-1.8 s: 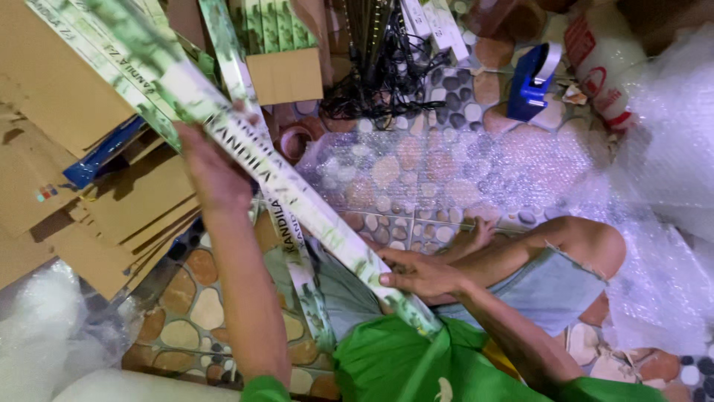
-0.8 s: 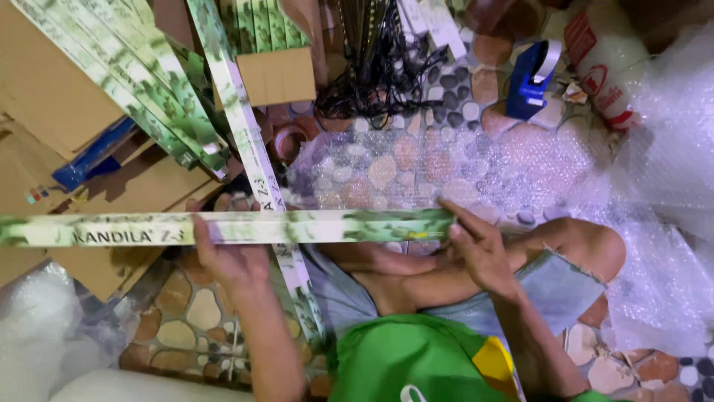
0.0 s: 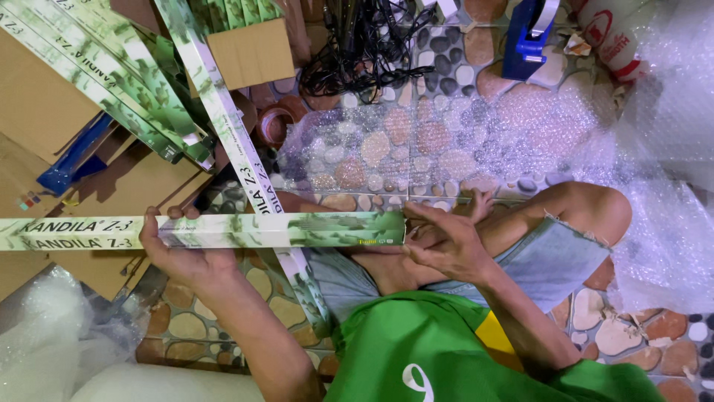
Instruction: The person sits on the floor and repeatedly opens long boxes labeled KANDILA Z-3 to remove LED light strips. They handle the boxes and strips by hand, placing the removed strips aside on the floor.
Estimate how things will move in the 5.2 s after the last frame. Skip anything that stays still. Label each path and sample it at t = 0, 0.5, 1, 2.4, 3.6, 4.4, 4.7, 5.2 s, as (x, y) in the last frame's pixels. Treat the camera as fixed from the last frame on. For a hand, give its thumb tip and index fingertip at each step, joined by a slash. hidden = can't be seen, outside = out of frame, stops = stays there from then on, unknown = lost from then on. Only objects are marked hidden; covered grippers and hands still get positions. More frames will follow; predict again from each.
long green and white KANDILA Z-3 box: (156, 232) (154, 233) (122, 252) (186, 242) (173, 254) (174, 249) (174, 248) (157, 133)
left hand: (150, 226)/(154, 220) (162, 216)/(176, 219) (138, 242)/(135, 227) (163, 233)/(166, 217) (157, 244)/(163, 236) (163, 242)/(166, 237) (167, 240)/(171, 234) (191, 231)/(173, 215)
right hand: (406, 257)/(408, 212) (408, 243)/(405, 218) (391, 257)/(384, 236) (393, 280)/(389, 258) (402, 250)/(398, 238) (405, 246)/(399, 230) (403, 267)/(388, 247) (448, 195)/(428, 178)

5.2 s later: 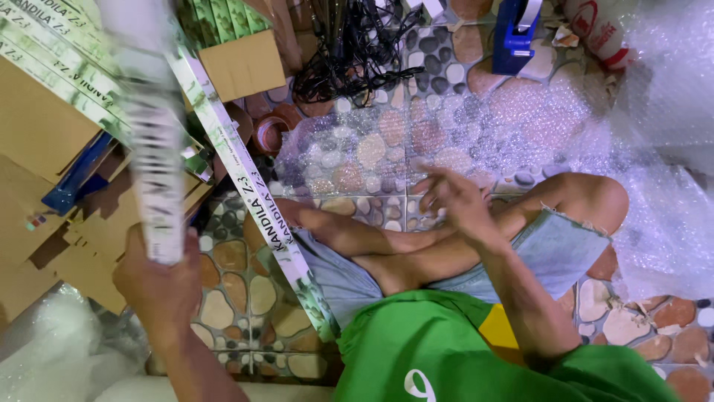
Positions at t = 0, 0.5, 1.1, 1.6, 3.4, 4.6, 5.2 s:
long green and white KANDILA Z-3 box: (154, 145) (240, 239) (169, 258) (187, 252) (118, 276) (21, 158) (76, 89)
black LED light strip with cord: hidden hidden hidden hidden hidden (450, 67) outside
left hand: (191, 238)/(173, 224) (200, 218)/(189, 238) (165, 238)/(193, 248) (184, 232)/(197, 243) (119, 262)/(118, 274) outside (269, 201)/(262, 199)
right hand: (442, 190)/(422, 175) (490, 196)/(468, 181) (417, 255)/(394, 242) (403, 278)/(407, 271) unknown

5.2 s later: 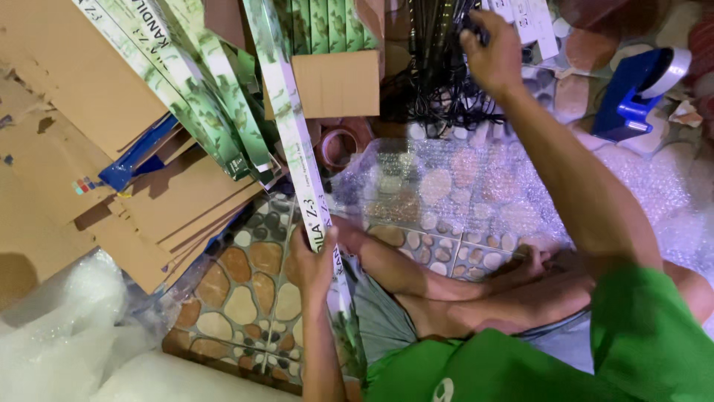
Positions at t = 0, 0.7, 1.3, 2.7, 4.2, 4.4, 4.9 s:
long green and white KANDILA Z-3 box: (305, 173) (384, 290) (267, 294) (250, 276) (242, 295) (234, 303) (182, 302)
left hand: (327, 230)/(318, 223) (308, 279)/(304, 275) (214, 309)/(228, 280) (239, 247)/(245, 249) (211, 257)/(232, 270) (234, 268)/(243, 285) (254, 286)/(251, 294)
right hand: (463, 43)/(469, 22) (697, 328)/(700, 297) (517, 286)/(512, 256) (480, 348)/(459, 327) (468, 374)/(466, 367) (473, 362)/(476, 351) (474, 383)/(451, 349)

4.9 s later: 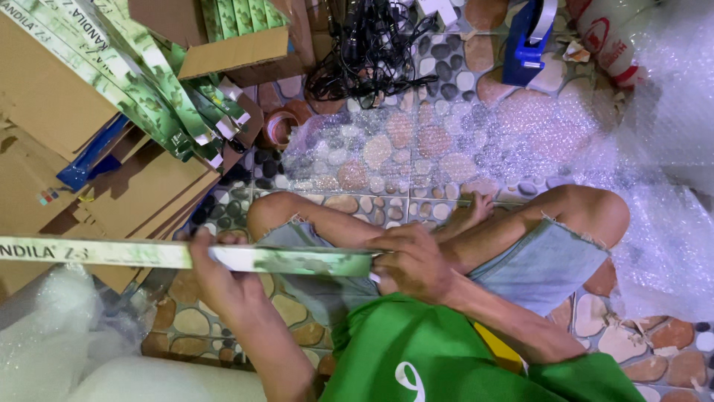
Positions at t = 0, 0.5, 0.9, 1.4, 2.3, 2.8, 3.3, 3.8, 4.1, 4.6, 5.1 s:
long green and white KANDILA Z-3 box: (128, 254) (71, 241) (55, 197) (54, 59) (85, 70) stops
black LED light strip with cord: hidden (354, 220) (311, 241) (438, 2) (423, 30) stops
pair of long KANDILA Z-3 boxes: hidden hidden hidden outside outside outside outside (221, 60) (180, 116) (220, 193) (221, 191)
left hand: (196, 233)/(195, 242) (147, 225)/(136, 236) (84, 180)/(86, 193) (83, 74)/(30, 63) (252, 87)/(227, 52) (239, 79)/(236, 64) (256, 93)/(242, 69) (231, 95)/(265, 80) (252, 154)/(255, 149) (265, 213)/(259, 180) (270, 209)/(276, 180)
right hand: (402, 288)/(386, 270) (637, 224)/(612, 234) (449, 284)/(457, 276) (446, 92)/(447, 81) (246, 16)/outside outside outside (259, 187)/(274, 153) (387, 258)/(377, 211) (406, 271)/(404, 236) (409, 256)/(400, 233)

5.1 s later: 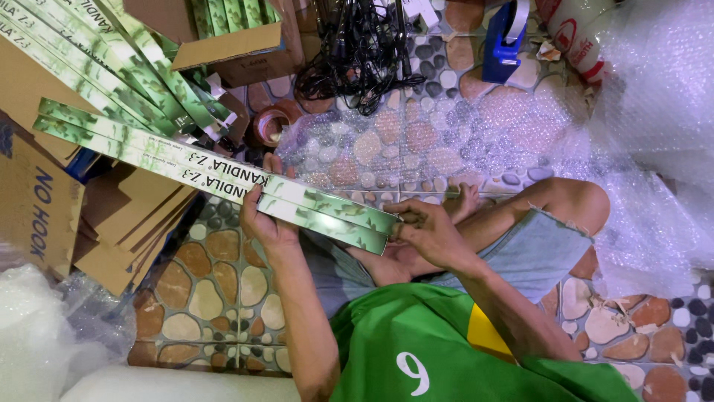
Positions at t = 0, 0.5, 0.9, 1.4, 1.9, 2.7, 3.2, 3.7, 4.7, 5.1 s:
pair of long KANDILA Z-3 boxes: (210, 174) (213, 174) (212, 176) (218, 170) (217, 171) (212, 174) (211, 178) (210, 175) (288, 199) (283, 214)
left hand: (259, 195)/(264, 168) (256, 189)/(266, 165) (245, 186)/(253, 163) (251, 188)/(254, 166) (254, 191)/(254, 169) (258, 200)/(258, 177) (258, 201)/(257, 179) (251, 196)/(254, 175) (230, 260)/(214, 238) (234, 233)/(196, 203)
right hand: (395, 232)/(387, 211) (382, 256)/(383, 241) (385, 265)/(389, 237) (400, 250)/(402, 227) (394, 243)/(399, 210) (393, 252)/(392, 227) (387, 252)/(385, 229) (393, 259)/(389, 231) (570, 93)/(488, 72) (467, 203)/(458, 198)

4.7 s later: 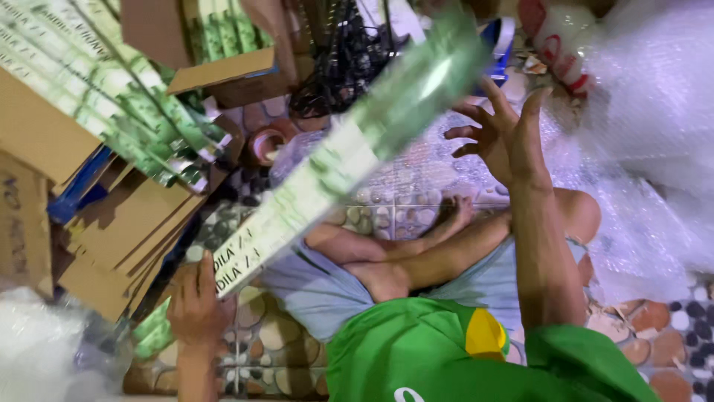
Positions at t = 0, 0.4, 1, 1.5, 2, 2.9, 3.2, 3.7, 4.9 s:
pair of long KANDILA Z-3 boxes: (279, 218) (274, 234) (250, 241) (249, 244) (249, 244) (255, 240) (255, 239) (257, 238) (262, 238)
left hand: (222, 283)/(205, 262) (226, 255)/(186, 227) (296, 248)/(304, 237) (285, 255)/(294, 235) (288, 257)/(294, 235) (292, 251)/(295, 227) (292, 252)/(294, 227) (293, 251)/(296, 227) (287, 252)/(294, 230)
right hand: (543, 104)/(466, 87) (456, 212)/(446, 208) (408, 267)/(402, 246) (430, 271)/(410, 258) (418, 279)/(408, 256) (422, 292)/(415, 285) (417, 290)/(416, 283) (425, 278)/(422, 257) (423, 277)/(428, 281)

